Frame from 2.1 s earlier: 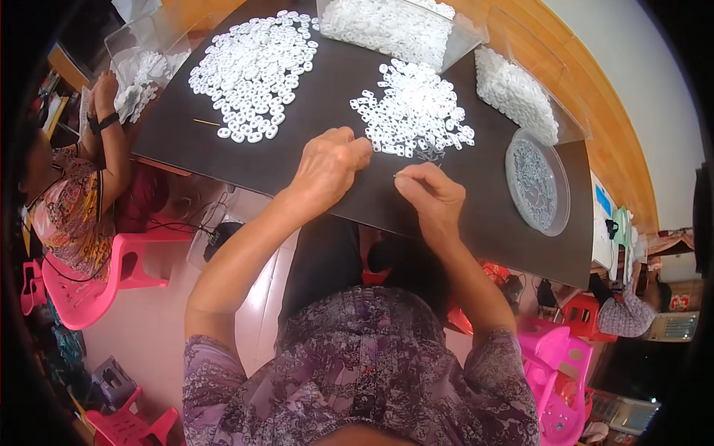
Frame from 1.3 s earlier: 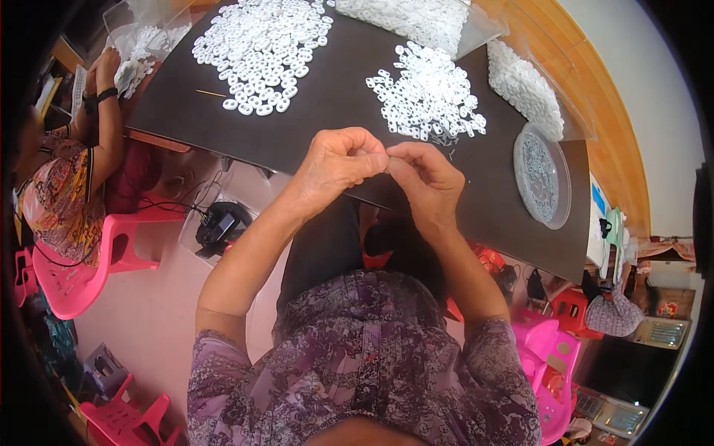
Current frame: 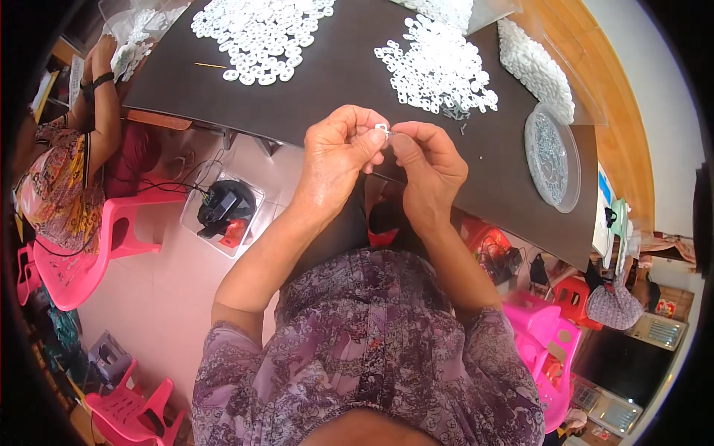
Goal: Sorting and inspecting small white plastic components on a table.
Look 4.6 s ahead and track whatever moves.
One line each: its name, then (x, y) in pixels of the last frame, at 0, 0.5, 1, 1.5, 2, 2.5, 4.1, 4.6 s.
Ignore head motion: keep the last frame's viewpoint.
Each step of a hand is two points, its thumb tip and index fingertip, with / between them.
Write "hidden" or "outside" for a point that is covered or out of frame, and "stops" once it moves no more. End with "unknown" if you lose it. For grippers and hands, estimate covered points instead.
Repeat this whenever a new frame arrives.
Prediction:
small white square plastic insert: (382, 129) (382, 132) (377, 125) (382, 131) (381, 130) (373, 123) (383, 116) (379, 109)
small metal wire spring: (389, 134) (390, 135) (385, 128) (384, 127) (383, 125) (383, 124) (394, 116) (390, 111)
left hand: (387, 128)/(387, 128) (385, 131)/(384, 131) (379, 128)/(380, 123) (380, 132)/(382, 130) (382, 132)/(383, 130) (374, 124)/(377, 121) (383, 116)/(386, 112) (381, 111)/(383, 101)
right hand: (398, 137)/(399, 127) (395, 136)/(396, 131) (394, 131)/(391, 127) (393, 134)/(390, 132) (393, 131)/(391, 134) (434, 123)/(430, 117) (445, 62)/(448, 58) (439, 75)/(430, 67)

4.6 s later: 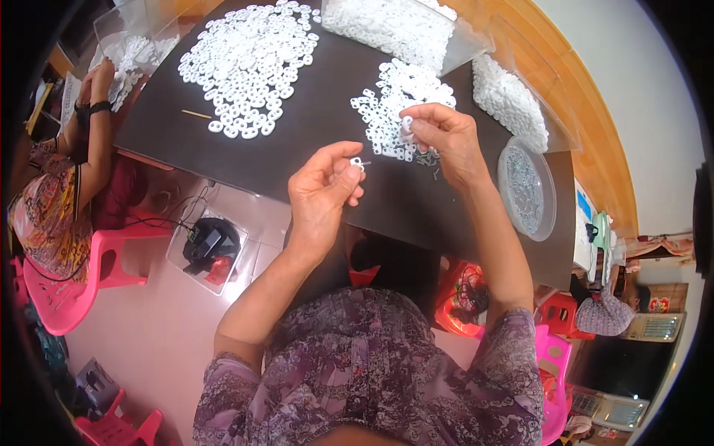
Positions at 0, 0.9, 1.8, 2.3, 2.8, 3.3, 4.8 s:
white oval two-hole plastic shell: (407, 125) (365, 159) (358, 166) (359, 167) (361, 168) (357, 176) (351, 188)
left hand: (357, 165)/(359, 154) (355, 171)/(356, 164) (355, 174)/(354, 160) (351, 166)/(352, 155) (352, 166)/(355, 159) (352, 179)/(354, 166) (339, 181)/(344, 181)
right hand: (413, 124)/(405, 116) (373, 159)/(365, 150) (369, 169)/(361, 160) (363, 179)/(360, 161) (361, 184)/(365, 165) (358, 188)/(363, 170) (356, 191)/(358, 177)

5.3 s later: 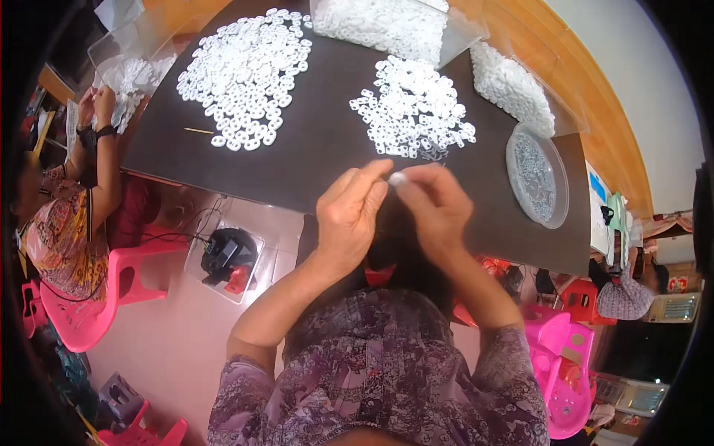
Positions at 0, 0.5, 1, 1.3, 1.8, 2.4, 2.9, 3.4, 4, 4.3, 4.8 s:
white oval two-hole plastic shell: (397, 180) (549, 62) hidden hidden hidden hidden hidden hidden hidden hidden hidden
small white square plastic insert: hidden hidden hidden hidden (379, 141) (366, 153) (357, 156) (349, 159) (368, 172) stops
small metal wire spring: hidden hidden hidden hidden hidden hidden hidden (439, 165) (436, 165) (427, 165) (408, 166)
left hand: (384, 184)/(385, 169) (340, 110)/(346, 100) (383, 109)/(376, 110) (377, 112)/(369, 115) (373, 140)/(376, 145) (362, 150)/(364, 148) (347, 177)/(354, 158) (347, 157)/(350, 155) (365, 169)/(366, 167) stops
right hand: (403, 187)/(404, 175) (552, 60)/(550, 59) (512, 69)/(511, 61) (436, 114)/(433, 105) (385, 148)/(381, 146) (371, 159)/(368, 161) (373, 167)/(370, 171) (447, 162)/(447, 156) (442, 169)/(446, 171) (443, 167)/(442, 161) (435, 168)/(434, 169)

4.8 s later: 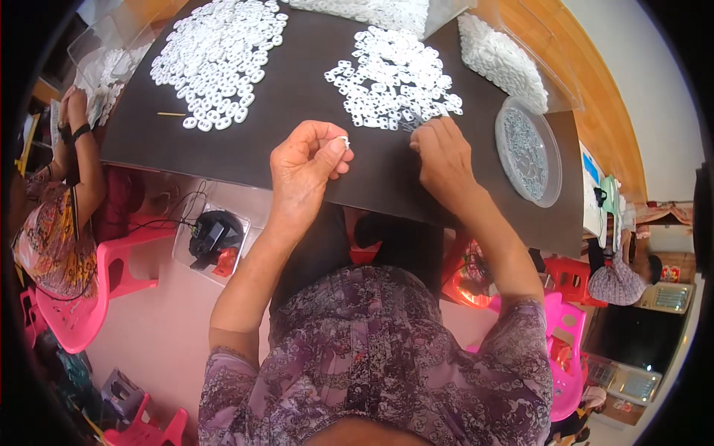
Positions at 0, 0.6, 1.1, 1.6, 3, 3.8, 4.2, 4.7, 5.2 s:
small white square plastic insert: (345, 142) (350, 142) (350, 148) (344, 149) (330, 143) (327, 142) stops
small metal wire spring: (390, 139) (360, 142) (358, 149) (353, 152) (338, 144) stops
white oval two-hole plastic shell: hidden hidden hidden hidden hidden hidden (380, 88) (371, 91) (347, 135)
left hand: (342, 140)/(344, 137) (351, 143)/(353, 136) (351, 148)/(355, 146) (345, 149)/(350, 149) (331, 144)/(336, 140) (325, 142)/(331, 139) stops
right hand: (420, 141)/(419, 142) (368, 146)/(367, 127) (366, 154)/(363, 138) (362, 154)/(360, 136) (345, 142)/(344, 131) (353, 131)/(349, 128) (393, 86)/(386, 81) (381, 94)/(375, 89) (356, 138)/(347, 126)

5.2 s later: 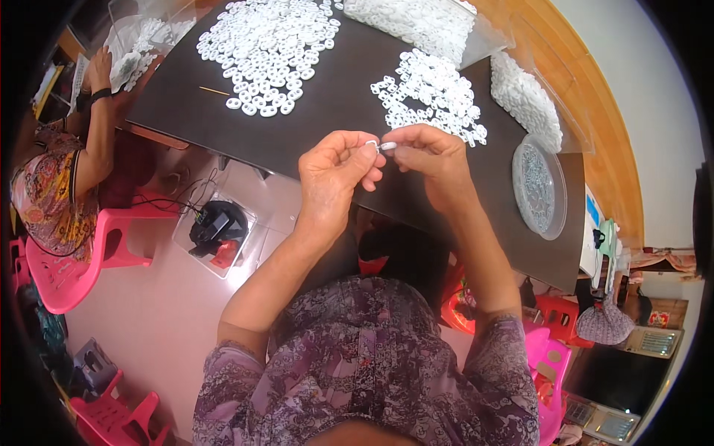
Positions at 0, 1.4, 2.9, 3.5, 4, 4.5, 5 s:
white oval two-hole plastic shell: (388, 146) (386, 152) (382, 160) (387, 167) (384, 174) (379, 179) (377, 183)
left hand: (370, 144)/(375, 141) (365, 156)/(367, 149) (373, 157)/(376, 144) (380, 167)/(384, 156) (375, 173)/(380, 158) (368, 177)/(374, 164) (367, 181)/(372, 173)
right hand: (396, 150)/(389, 138) (389, 151)/(383, 140) (384, 175)/(385, 153) (386, 180)/(388, 160) (381, 186)/(389, 166) (379, 190)/(383, 166) (375, 191)/(384, 175)

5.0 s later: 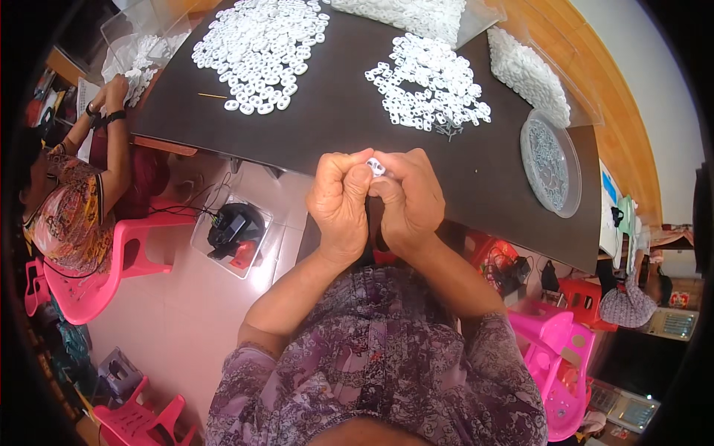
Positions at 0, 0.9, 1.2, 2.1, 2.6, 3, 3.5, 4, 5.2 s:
white oval two-hole plastic shell: (376, 167) (559, 66) (558, 60) hidden hidden hidden hidden hidden hidden
small metal wire spring: hidden hidden hidden hidden hidden (460, 135) (458, 140) (457, 146) (450, 151)
left hand: (365, 166)/(370, 158) (408, 141)/(414, 133) (487, 148)/(501, 152) (334, 309)/(354, 302) (312, 284)/(326, 280) (298, 260)/(309, 257) (415, 132)/(419, 121) (416, 143)/(421, 138) (412, 137)/(417, 135)
right hand: (375, 175)/(381, 158) (559, 70)/(561, 62) (564, 60)/(561, 55) (477, 129)/(474, 119) (472, 145)/(468, 133) (469, 143)/(468, 135) (468, 138)/(470, 138) (467, 149)/(469, 147) (453, 160)/(457, 151)

